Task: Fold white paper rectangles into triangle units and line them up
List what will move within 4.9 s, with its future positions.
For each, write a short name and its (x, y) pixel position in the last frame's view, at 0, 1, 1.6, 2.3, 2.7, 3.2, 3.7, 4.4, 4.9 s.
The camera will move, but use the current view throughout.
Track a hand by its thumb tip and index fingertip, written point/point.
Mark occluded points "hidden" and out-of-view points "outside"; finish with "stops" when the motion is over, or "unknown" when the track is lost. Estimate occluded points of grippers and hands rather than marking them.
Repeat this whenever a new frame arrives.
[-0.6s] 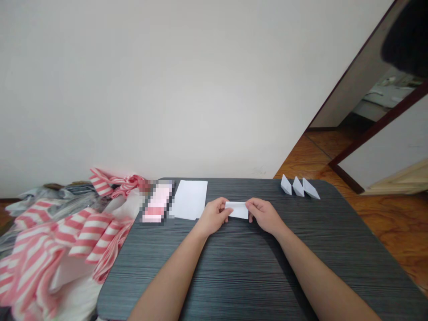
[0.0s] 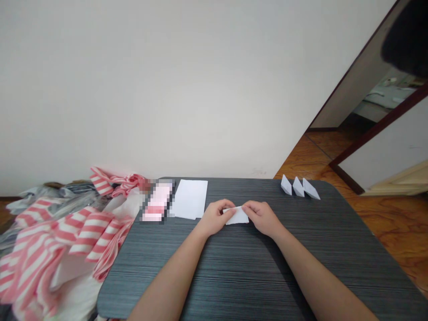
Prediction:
left hand: (235, 210)/(236, 211) (231, 207)/(232, 214) (229, 204)/(230, 213) (227, 203)/(230, 209) (230, 205)/(232, 210) (231, 206)/(231, 211) stops

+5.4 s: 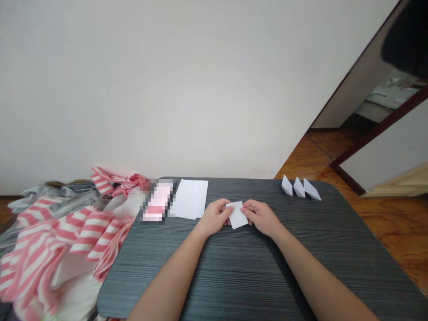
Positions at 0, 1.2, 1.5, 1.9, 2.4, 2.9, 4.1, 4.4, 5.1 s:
left hand: (234, 209)/(234, 212) (228, 202)/(229, 207) (232, 206)/(234, 209) (238, 217)/(236, 211) (235, 212)/(235, 211) (234, 211)/(234, 210) (235, 212)/(235, 212) stops

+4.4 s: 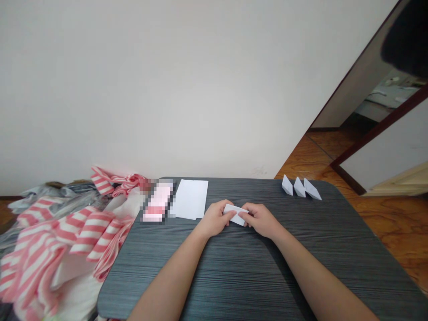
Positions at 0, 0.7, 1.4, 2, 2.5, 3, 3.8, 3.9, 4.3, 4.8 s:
folded white paper: (237, 214) (237, 214) (237, 211) (236, 210) (235, 210) (234, 210) (236, 205) (236, 206) (236, 212) (233, 213)
left hand: (235, 212)/(236, 212) (237, 214)/(236, 210) (235, 212)/(234, 207) (234, 210)/(233, 205) (235, 212)/(232, 202) (233, 209)/(230, 199) (234, 208)/(238, 206) (235, 211)/(238, 208) (234, 212)/(235, 215) (233, 209)/(235, 212)
right hand: (241, 214)/(242, 219) (241, 214)/(242, 219) (243, 211)/(245, 216) (244, 208)/(244, 216) (243, 209)/(243, 218) (244, 208)/(244, 216) (248, 206)/(246, 212) (247, 207)/(247, 214) (244, 211)/(239, 210) (246, 213)/(237, 209)

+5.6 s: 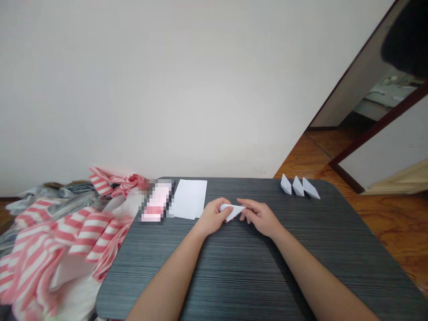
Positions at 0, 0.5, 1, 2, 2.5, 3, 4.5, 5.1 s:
right hand: (244, 210)/(237, 201) (243, 209)/(239, 217) (243, 210)/(240, 218) (242, 209)/(241, 217) (242, 210)/(242, 218) (242, 211)/(242, 219) (246, 206)/(242, 215) (243, 212)/(243, 219)

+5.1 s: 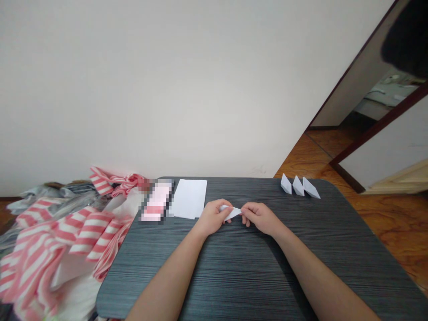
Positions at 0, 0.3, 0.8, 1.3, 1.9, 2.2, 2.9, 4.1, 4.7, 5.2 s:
folded white paper: (233, 212) (233, 213) (232, 214) (232, 213) (233, 211) (237, 212) (238, 214) (239, 215) (240, 220) (237, 212)
left hand: (232, 208)/(234, 210) (232, 207)/(234, 212) (230, 205)/(232, 213) (229, 204)/(229, 213) (227, 202)/(230, 209) (231, 207)/(232, 214) (237, 213)/(242, 212) (236, 212)/(232, 214) (237, 217)/(235, 222) (236, 213)/(233, 219)
right hand: (243, 211)/(244, 219) (243, 211)/(243, 219) (243, 212)/(244, 221) (243, 210)/(244, 218) (245, 209)/(241, 208) (246, 209)/(240, 206) (243, 209)/(239, 209) (242, 208)/(246, 213) (240, 211)/(235, 212) (240, 210)/(240, 216)

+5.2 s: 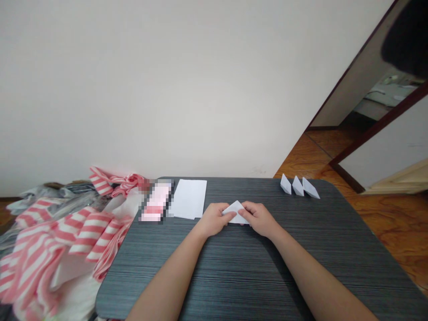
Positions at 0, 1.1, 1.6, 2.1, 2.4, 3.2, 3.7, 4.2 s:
left hand: (236, 214)/(233, 220) (231, 207)/(235, 214) (231, 206)/(232, 213) (233, 210)/(234, 214) (238, 218)/(238, 203) (235, 213)/(235, 210) (234, 213)/(235, 211) (234, 213)/(235, 213)
right hand: (240, 211)/(239, 216) (245, 206)/(244, 214) (241, 221)/(238, 211) (242, 214)/(241, 217) (244, 208)/(244, 211) (243, 208)/(241, 203) (239, 213)/(239, 216) (238, 214)/(240, 219)

